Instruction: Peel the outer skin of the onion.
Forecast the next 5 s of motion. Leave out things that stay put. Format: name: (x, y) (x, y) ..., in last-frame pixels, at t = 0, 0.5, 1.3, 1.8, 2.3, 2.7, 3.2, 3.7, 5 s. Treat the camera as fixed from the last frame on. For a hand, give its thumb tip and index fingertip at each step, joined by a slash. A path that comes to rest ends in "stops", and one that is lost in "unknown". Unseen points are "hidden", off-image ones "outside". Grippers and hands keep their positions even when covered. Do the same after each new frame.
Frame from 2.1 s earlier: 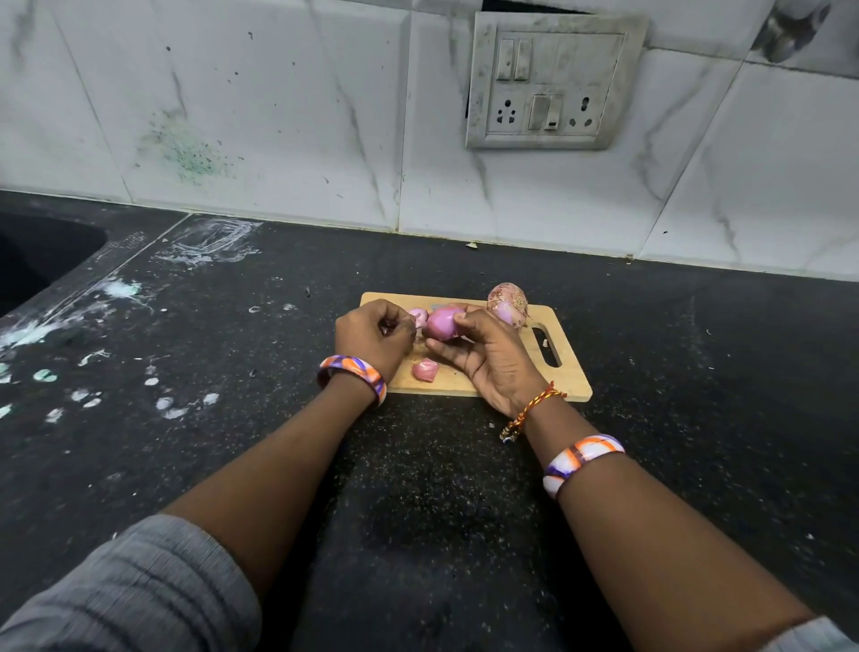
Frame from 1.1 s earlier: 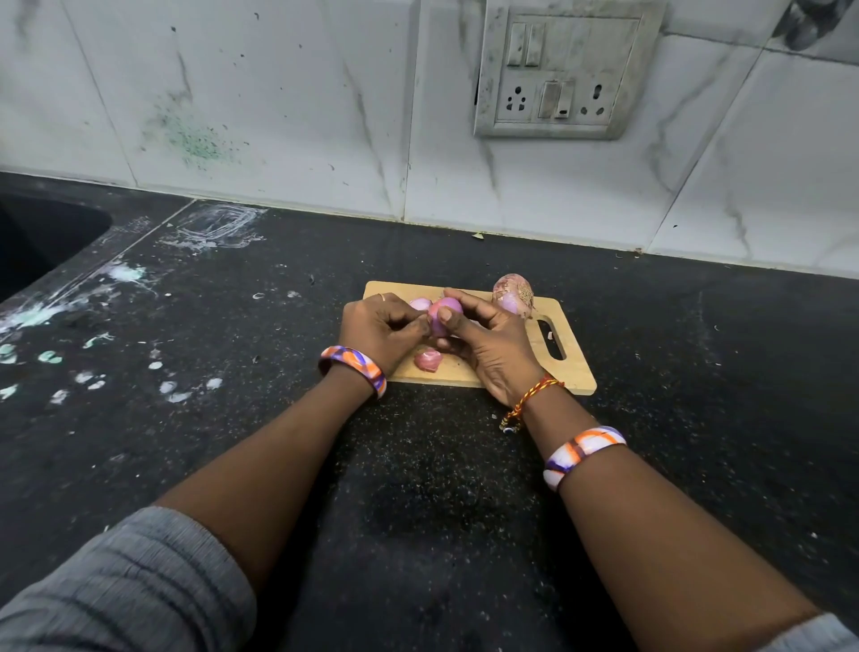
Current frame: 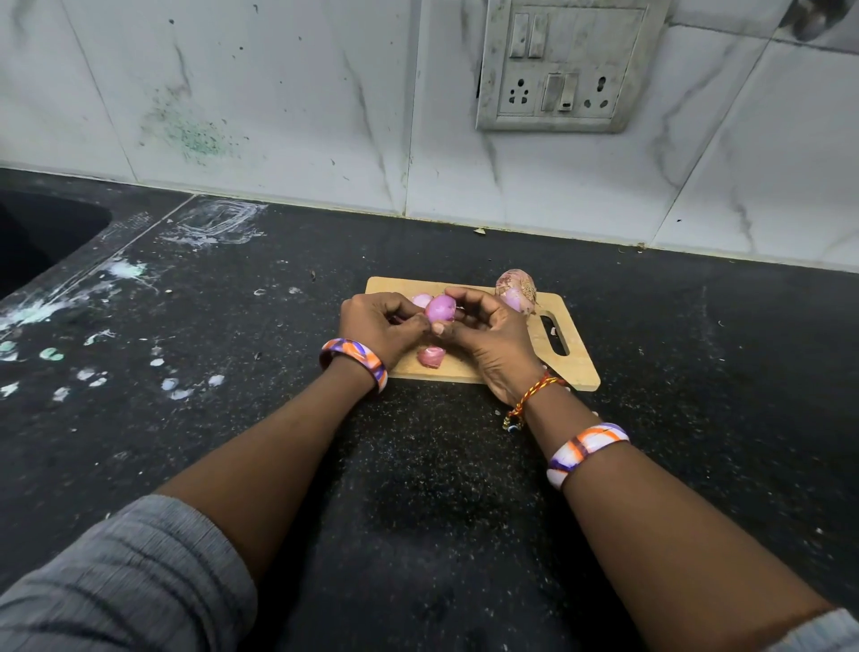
left hand: (420, 318)/(423, 314) (418, 323)/(420, 326) (407, 313)/(405, 319) (427, 310)/(427, 293) (430, 306)/(429, 294) (426, 313)/(424, 306) (422, 313)/(420, 308) (402, 303)/(406, 309) (422, 315)/(421, 311)

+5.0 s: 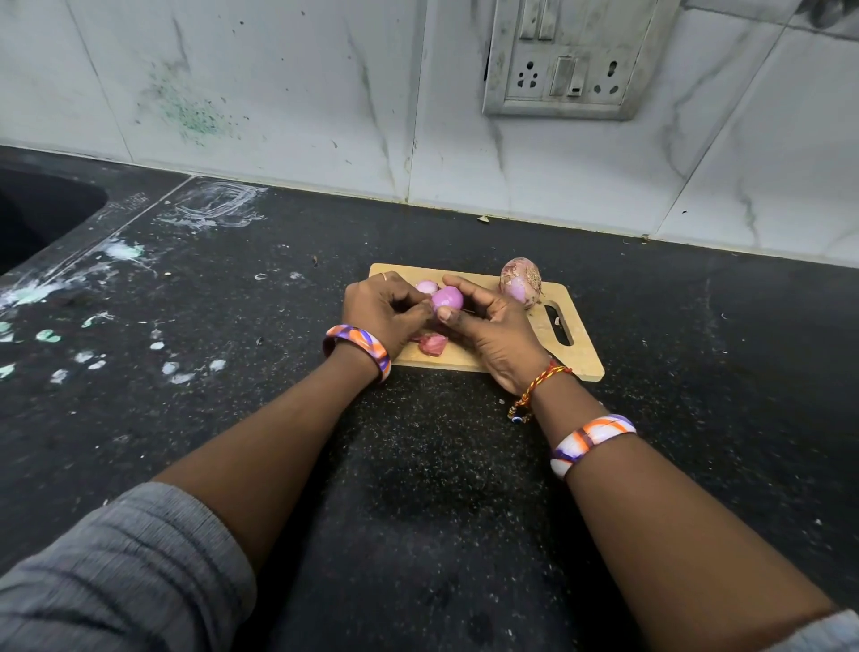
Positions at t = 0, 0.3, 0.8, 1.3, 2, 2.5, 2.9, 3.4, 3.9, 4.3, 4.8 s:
small purple onion: (447, 301) (443, 302) (448, 300) (454, 289) (458, 288) (445, 297) (443, 298) (440, 298) (462, 301) (452, 299) (468, 292)
left hand: (426, 302)/(425, 298) (421, 304)/(418, 310) (401, 298)/(408, 295) (440, 299)/(433, 289) (402, 294)/(426, 283) (428, 292)/(425, 285) (422, 295)/(422, 291) (403, 289)/(409, 298) (389, 294)/(417, 289) (432, 302)/(436, 276) (406, 301)/(422, 296)
right hand: (439, 318)/(443, 284) (435, 319)/(440, 282) (453, 309)/(447, 287) (468, 284)/(451, 273) (477, 270)/(446, 293) (457, 283)/(440, 292) (452, 286)/(434, 291) (452, 292)/(435, 287) (462, 286)/(453, 289) (447, 282)/(430, 293) (494, 260)/(444, 295)

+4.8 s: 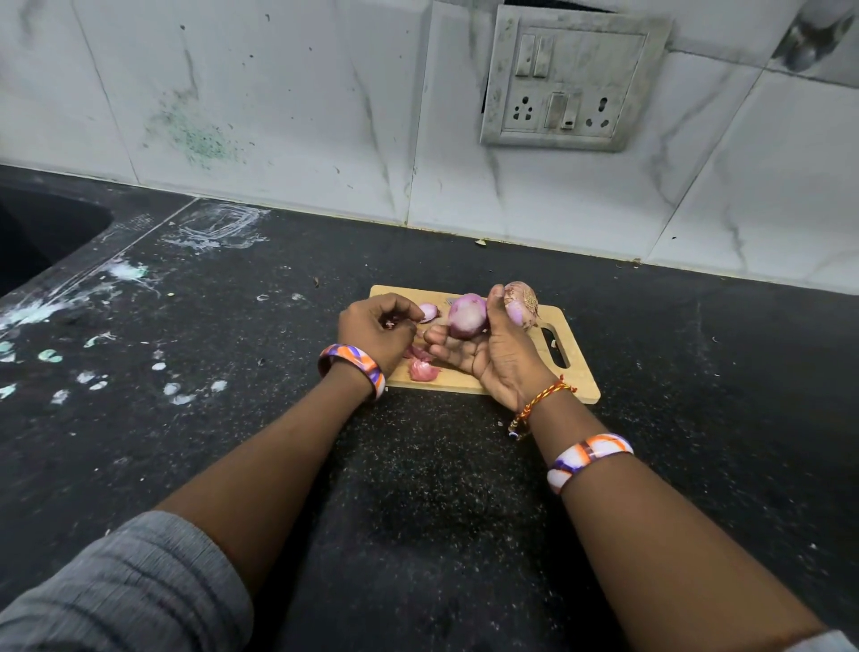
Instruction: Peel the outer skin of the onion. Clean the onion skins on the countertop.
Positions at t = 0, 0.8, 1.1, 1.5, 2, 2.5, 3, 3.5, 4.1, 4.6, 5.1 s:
small purple onion: (467, 315) (452, 303) (472, 344) (476, 348) stops
pile of pink onion skins: (423, 368) (423, 368) (423, 368) (423, 368) (403, 355) (381, 392) (365, 428) (347, 447) (325, 470) (307, 478) (307, 478)
left hand: (406, 322)/(422, 319) (408, 298)/(412, 292) (409, 309)/(423, 303) (410, 282)/(400, 289) (335, 321)/(353, 321) (352, 356)/(362, 340) (333, 385)/(357, 385) (328, 397)/(348, 397) (298, 425)/(311, 407) (301, 380)/(343, 363) (477, 344)/(443, 306)
right hand: (492, 284)/(444, 317) (437, 304)/(459, 290) (454, 353)/(469, 323) (484, 283)/(487, 263) (391, 330)/(371, 300) (429, 353)/(414, 329) (410, 396)/(390, 379) (345, 423)/(350, 397) (418, 419)/(406, 400) (378, 373)/(364, 370) (503, 335)/(510, 311)

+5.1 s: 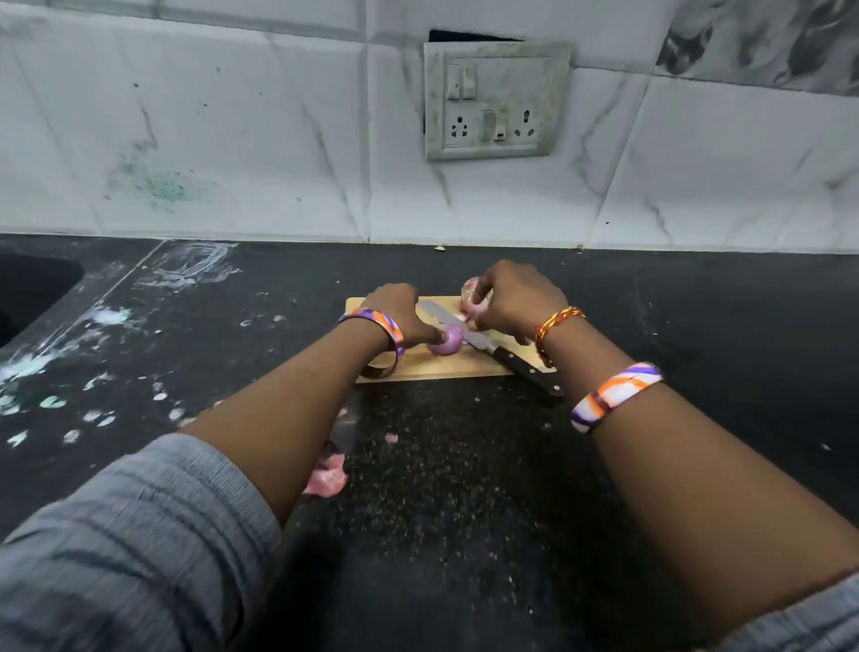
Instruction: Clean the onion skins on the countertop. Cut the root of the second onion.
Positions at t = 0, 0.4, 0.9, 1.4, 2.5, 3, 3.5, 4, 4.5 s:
small purple onion: (447, 340) (428, 322) (375, 307) (371, 315) stops
black-handled knife: (489, 345) (483, 347) (474, 278) (547, 299) (413, 325) (424, 297) (404, 362) (486, 341) (567, 314)
left hand: (447, 334)/(414, 306) (441, 328)/(420, 313) (406, 310)/(363, 276) (485, 326)/(486, 271) (341, 335)/(352, 336) (333, 321)/(346, 324) (313, 340)/(343, 326) (383, 327)/(393, 325) (472, 321)/(444, 275)
right hand: (468, 322)/(472, 302) (493, 368)/(489, 339) (475, 292)/(466, 302) (538, 322)/(529, 310) (405, 340)/(399, 343) (413, 303)/(411, 313) (401, 371)/(387, 399) (473, 336)/(460, 359) (547, 334)/(545, 331)

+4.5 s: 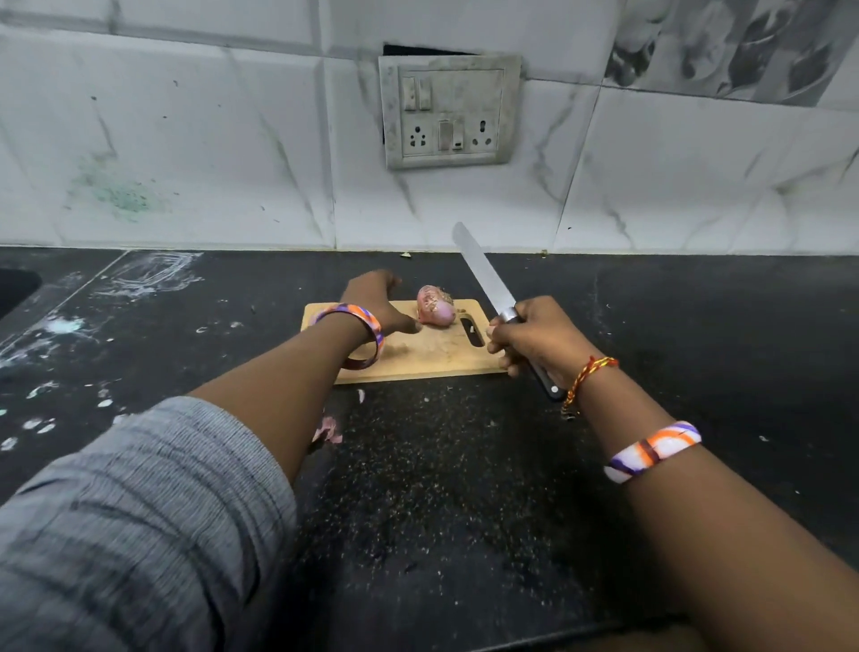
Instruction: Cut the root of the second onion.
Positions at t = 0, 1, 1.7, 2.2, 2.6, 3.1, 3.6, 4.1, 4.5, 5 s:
onion with brown papery skin: (435, 307) (399, 324) (400, 325) (399, 325) (396, 323) (388, 323) (400, 322) stops
black-handled knife: (509, 313) (479, 336) (433, 346) (419, 333) (417, 332) (395, 310) (419, 322) (420, 324) (426, 324) (413, 306)
left hand: (421, 323)/(396, 279) (412, 344)/(401, 298) (402, 346)/(390, 304) (405, 349)/(391, 308) (405, 348)/(389, 305) (395, 340)/(374, 317) (409, 349)/(392, 309) (410, 341)/(394, 312) stops
right hand: (490, 333)/(489, 330) (466, 353)/(470, 348) (442, 357)/(433, 319) (428, 359)/(419, 318) (426, 355)/(419, 308) (411, 355)/(402, 305) (429, 339)/(418, 309) (437, 359)/(421, 321) (446, 353)/(423, 321) (430, 345)/(416, 315)

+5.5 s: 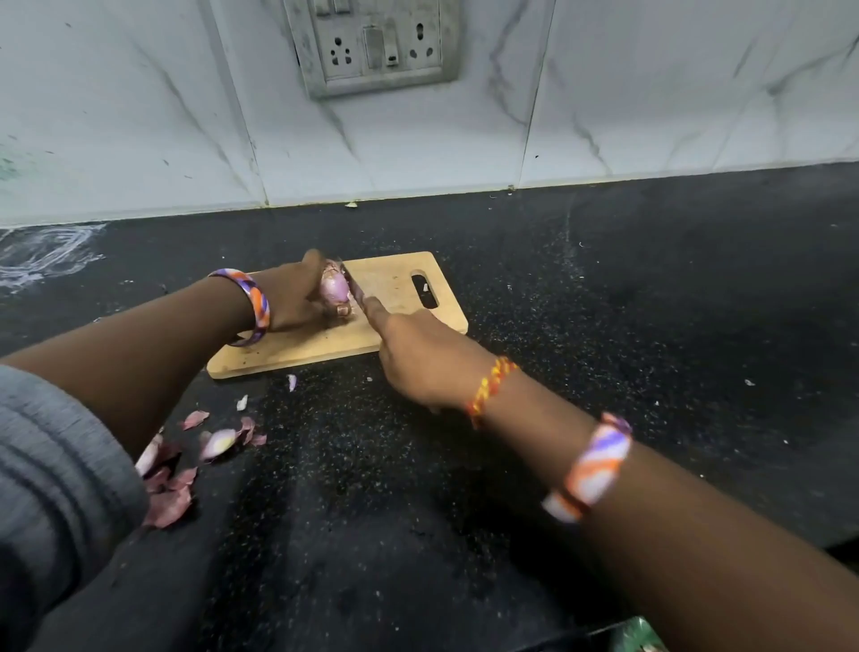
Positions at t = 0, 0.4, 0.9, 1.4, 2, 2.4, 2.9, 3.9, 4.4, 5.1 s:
onion with brown papery skin: (334, 286) (334, 287) (330, 288) (331, 285) (328, 285) (325, 297) (313, 283) (321, 301) (337, 299) (346, 295)
black-handled knife: (357, 294) (358, 296) (373, 290) (353, 307) (375, 287) (360, 319) (348, 314) (400, 304) (361, 308) (348, 278)
left hand: (345, 308)/(327, 270) (345, 310)/(324, 275) (339, 310)/(315, 277) (339, 311)/(319, 272) (354, 299)/(293, 305) (333, 323)/(320, 283) (323, 312)/(292, 291) (338, 328)/(320, 285) (346, 329)/(331, 287) (355, 320)/(335, 283)
right hand: (385, 344)/(362, 287) (388, 354)/(362, 299) (399, 333)/(368, 278) (382, 356)/(357, 303) (400, 346)/(382, 274) (393, 356)/(365, 303) (380, 369)/(356, 305) (412, 332)/(401, 279) (375, 344)/(363, 290) (366, 311)/(349, 286)

